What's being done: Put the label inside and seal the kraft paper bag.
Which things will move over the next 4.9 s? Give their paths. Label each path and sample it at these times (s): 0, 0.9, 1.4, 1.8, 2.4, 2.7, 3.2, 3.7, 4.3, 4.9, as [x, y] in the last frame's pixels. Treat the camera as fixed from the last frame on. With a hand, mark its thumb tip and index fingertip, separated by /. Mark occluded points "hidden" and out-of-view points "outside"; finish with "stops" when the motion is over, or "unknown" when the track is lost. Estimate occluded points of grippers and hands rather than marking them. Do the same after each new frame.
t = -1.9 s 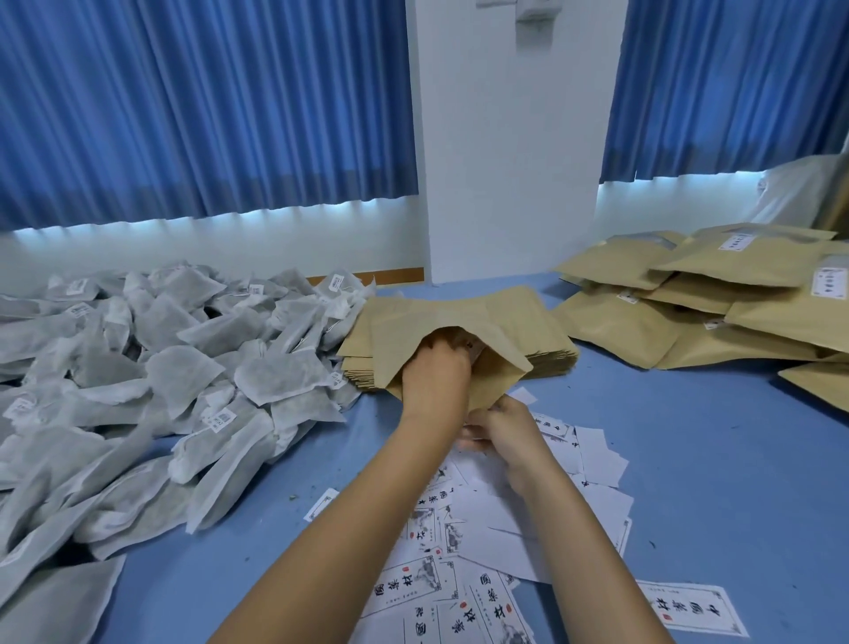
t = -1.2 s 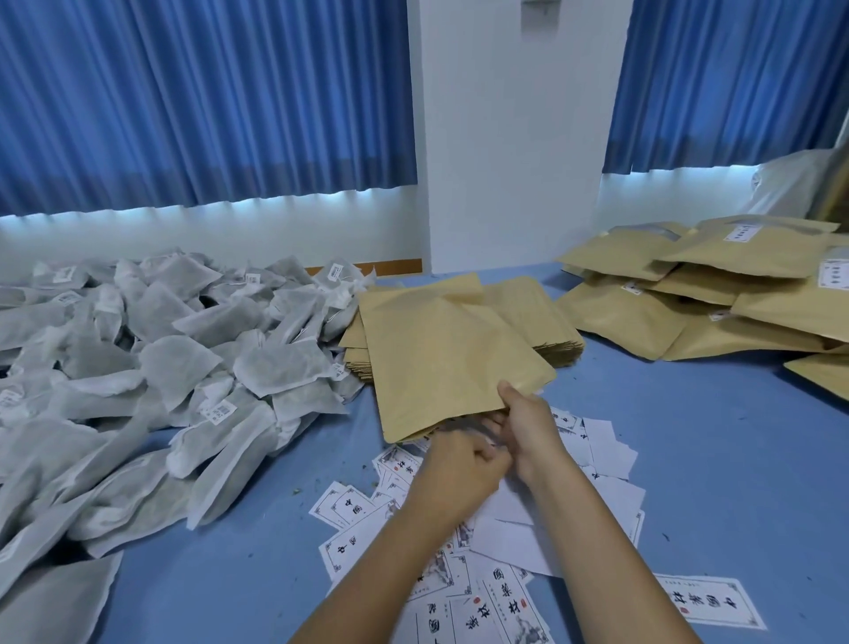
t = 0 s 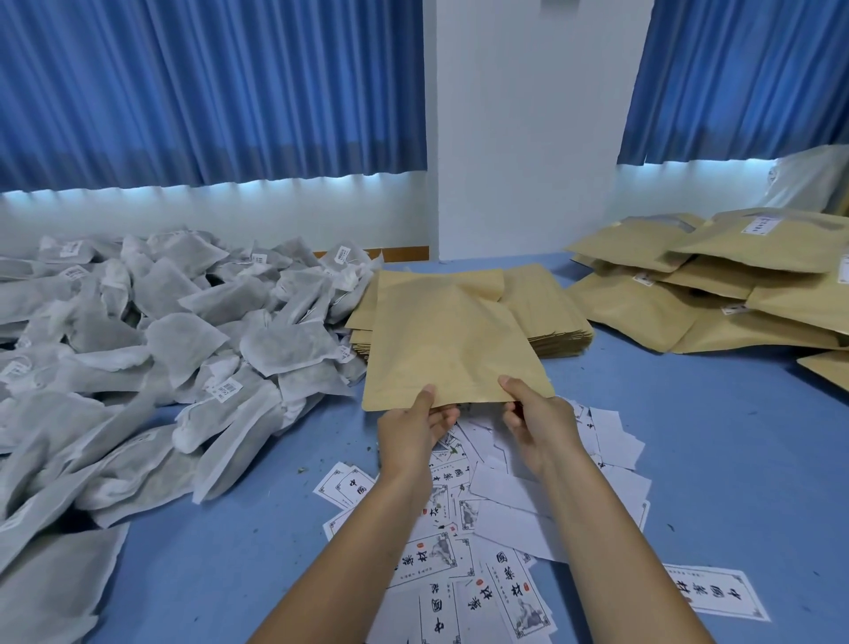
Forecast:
kraft paper bag: [448, 343] [453, 343] [461, 344] [472, 342] [468, 342] [463, 343] [451, 340] [532, 295] [790, 236] [689, 264]
left hand: [433, 385]/[439, 394] [426, 387]/[420, 390] [434, 388]/[430, 391] [439, 390]/[442, 401] [419, 387]/[441, 407] [416, 384]/[437, 405] [406, 385]/[418, 398] [447, 348]/[466, 345] [720, 287]/[713, 263] [520, 357]/[511, 306]
right hand: [495, 380]/[503, 389] [474, 385]/[480, 378] [471, 392]/[481, 390] [456, 390]/[465, 397] [470, 391]/[481, 389] [480, 387]/[492, 382] [524, 385]/[536, 390] [625, 395]/[620, 409] outside [663, 376]/[652, 365]

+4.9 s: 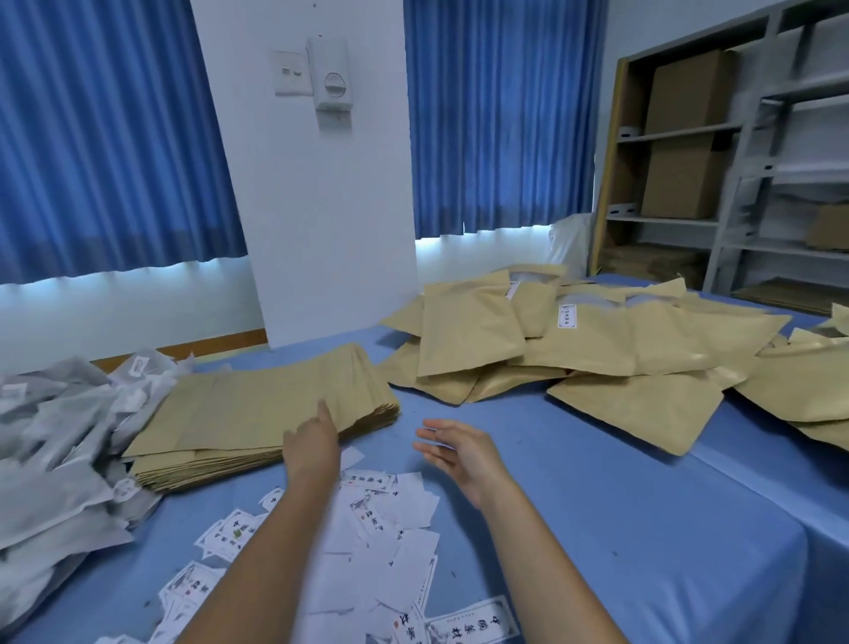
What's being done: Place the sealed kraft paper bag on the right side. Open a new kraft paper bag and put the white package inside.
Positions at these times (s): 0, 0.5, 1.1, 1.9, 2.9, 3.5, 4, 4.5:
kraft paper bag with clear window: [263, 402] [333, 416] [269, 421] [262, 431] [259, 406] [295, 414] [299, 417] [285, 421]
bunch of white packets: [17, 509] [17, 509] [17, 509] [17, 509] [17, 509] [29, 475] outside [97, 587]
left hand: [330, 442]/[316, 393] [254, 493]/[289, 461] [238, 505]/[239, 480] [230, 501]/[237, 497] [182, 484]/[199, 446] [74, 482]/[25, 438] outside [125, 566]/[100, 532]
right hand: [435, 435]/[424, 427] [344, 423]/[326, 423] [234, 480]/[214, 498] [251, 508]/[226, 507] [311, 484]/[290, 471] [305, 471]/[295, 472] [303, 476]/[290, 473] [281, 469]/[268, 471]

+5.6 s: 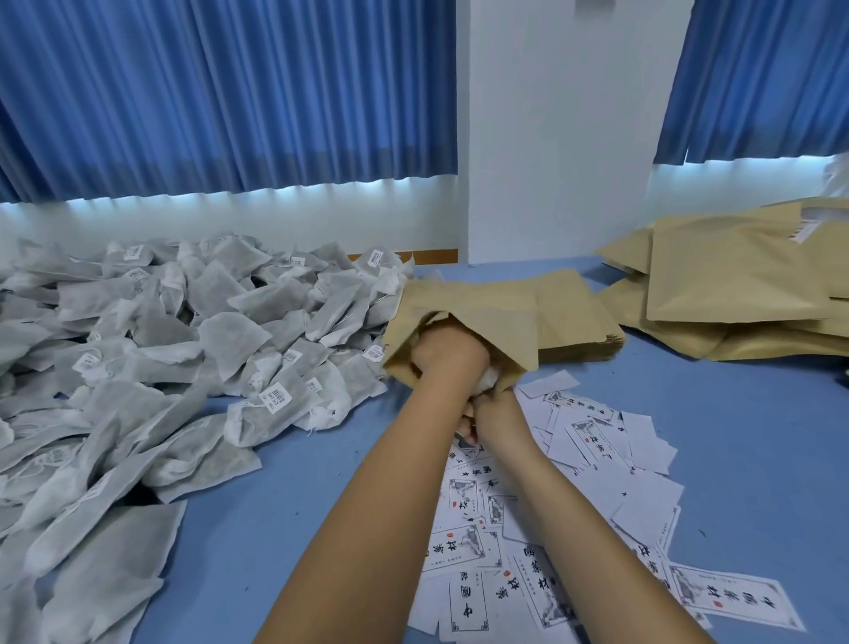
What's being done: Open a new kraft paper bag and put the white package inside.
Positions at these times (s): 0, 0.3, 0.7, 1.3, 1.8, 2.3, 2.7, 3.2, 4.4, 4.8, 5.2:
kraft paper bag with clear window: [467, 323] [458, 322] [486, 329] [492, 331] [495, 325] [477, 326] [506, 329] [509, 328] [478, 330] [471, 335] [453, 340]
bunch of white packets: [484, 378] [484, 362] [484, 339] [486, 341] [483, 339] hidden hidden hidden hidden hidden hidden
bunch of white packets: [276, 405] [276, 405] [262, 408] [370, 407] [476, 392] [494, 367] [505, 353] [504, 351] [459, 345] [445, 355] [445, 354]
flat white packet: hidden hidden hidden [316, 442] [374, 418] [320, 425] stops
left hand: [477, 343]/[464, 331] [476, 333]/[451, 310] [352, 376]/[308, 366] [403, 407]/[370, 387] [475, 401]/[495, 370] [487, 346]/[480, 325] [441, 397]/[457, 419] [445, 415]/[431, 392] [456, 368]/[438, 384] [470, 396]/[470, 405] [433, 360]/[433, 362]
right hand: [479, 406]/[466, 411] [471, 405]/[457, 407] [498, 388]/[482, 387] [500, 385]/[485, 389] [500, 393]/[496, 384] [474, 403]/[470, 399] [517, 392]/[500, 380] [516, 391]/[504, 381] [478, 390]/[461, 388] [482, 408]/[477, 411] [453, 406]/[445, 410]

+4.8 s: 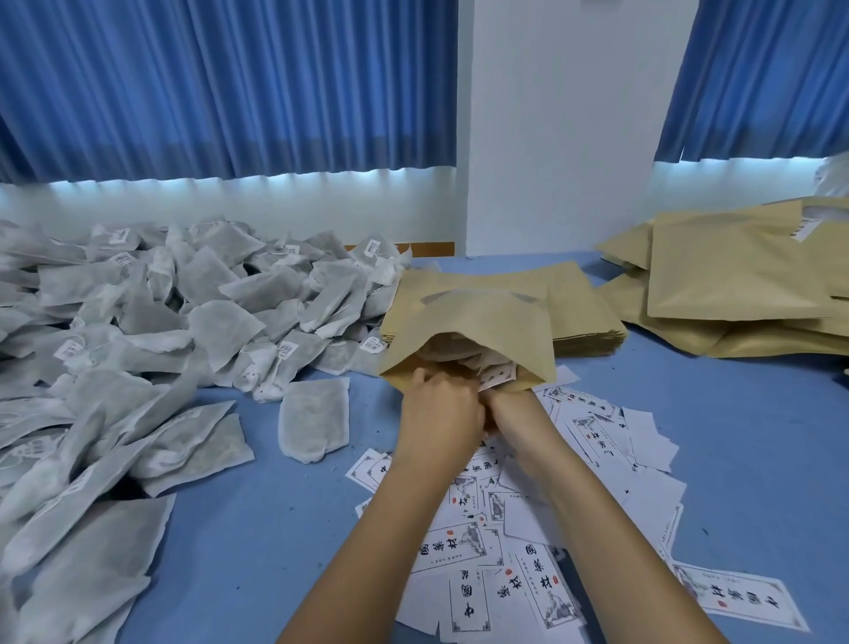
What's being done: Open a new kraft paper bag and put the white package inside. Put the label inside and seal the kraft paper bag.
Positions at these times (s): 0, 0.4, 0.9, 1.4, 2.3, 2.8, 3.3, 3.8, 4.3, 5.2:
kraft paper bag with clear window: [474, 328] [454, 332] [469, 326] [465, 327] [469, 322] [485, 332] [493, 330] [496, 333] [505, 335] [509, 336]
printed white label: [494, 372] [471, 372] [490, 361] hidden hidden hidden hidden hidden hidden hidden
left hand: [471, 390]/[471, 400] [434, 353]/[433, 355] [493, 364]/[487, 363] [452, 370]/[469, 339] [456, 381]/[470, 355] [465, 383]/[466, 386] [471, 383]/[467, 383] [476, 384]/[471, 382] [474, 382]/[473, 389] [454, 375]/[465, 396]
right hand: [483, 402]/[479, 406] [453, 401]/[446, 404] [492, 394]/[490, 394] [472, 372]/[466, 381] [535, 344]/[514, 345] [552, 359]/[535, 370] [526, 358]/[532, 363] [508, 371]/[515, 372] [496, 382]/[503, 379] [483, 378]/[491, 371]

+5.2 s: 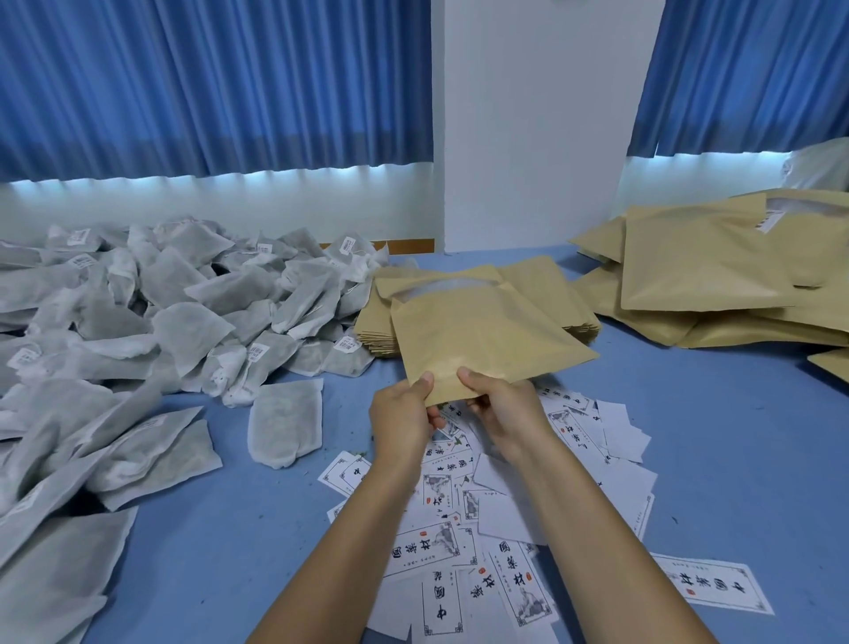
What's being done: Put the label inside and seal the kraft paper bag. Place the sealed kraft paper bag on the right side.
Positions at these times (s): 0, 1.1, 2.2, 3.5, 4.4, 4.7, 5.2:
kraft paper bag with clear window: [478, 332] [460, 336] outside [806, 269] stops
kraft paper bag with white sticker: [550, 292] [550, 292] [550, 292] [515, 314] [458, 327] stops
left hand: [427, 373]/[438, 394] [404, 366]/[411, 381] [694, 328]/[705, 321] [455, 372]/[469, 360] [461, 400]/[466, 382] [451, 371]/[459, 370] [453, 370]/[446, 379]
right hand: [456, 375]/[463, 368] [525, 355]/[530, 361] outside [500, 352]/[486, 340] [457, 367]/[437, 377] [454, 369]/[440, 365] [475, 352]/[460, 382]

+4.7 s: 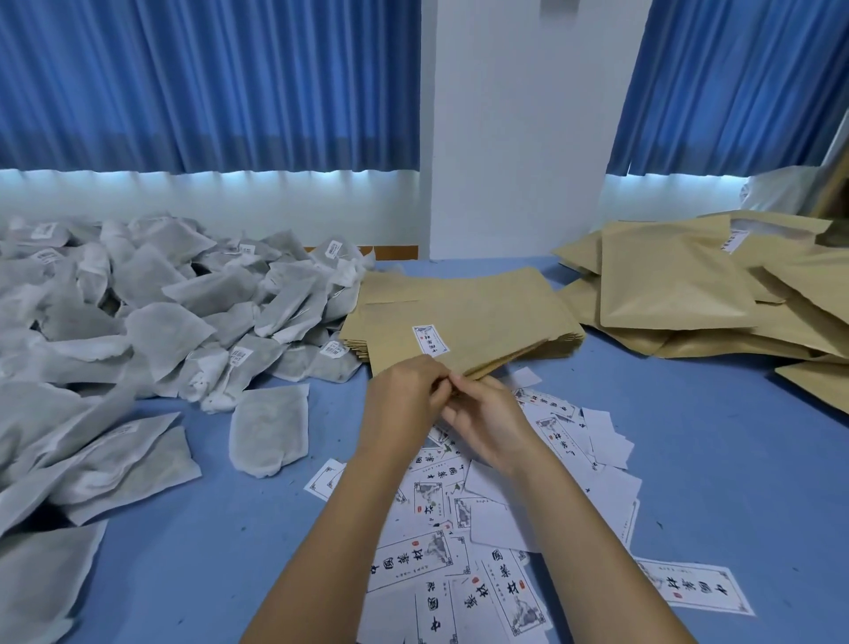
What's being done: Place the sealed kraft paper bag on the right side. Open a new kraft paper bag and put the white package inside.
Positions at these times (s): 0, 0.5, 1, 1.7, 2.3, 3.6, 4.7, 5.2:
kraft paper bag with white sticker: [458, 329] [455, 332] [460, 331] [474, 317] [468, 319] [480, 315] [512, 309] [507, 312]
flat white packet: [269, 429] [269, 429] [269, 429] [273, 412] hidden hidden hidden hidden
bunch of white packets: [237, 369] [237, 369] [237, 369] [237, 369] [258, 358] [489, 390] [499, 375] [484, 387]
left hand: [444, 377]/[451, 377] [445, 376]/[438, 386] [409, 384]/[445, 345] [319, 408]/[281, 383] [287, 382]/[243, 351] [468, 401]/[489, 348] [477, 355]/[485, 348] [457, 367]/[478, 349]
right hand: [446, 375]/[433, 371] [468, 359]/[454, 389] [460, 381]/[454, 386] [520, 392]/[520, 371] [507, 386]/[506, 364] [490, 383]/[483, 368] [516, 360]/[506, 351] [520, 358]/[492, 363]

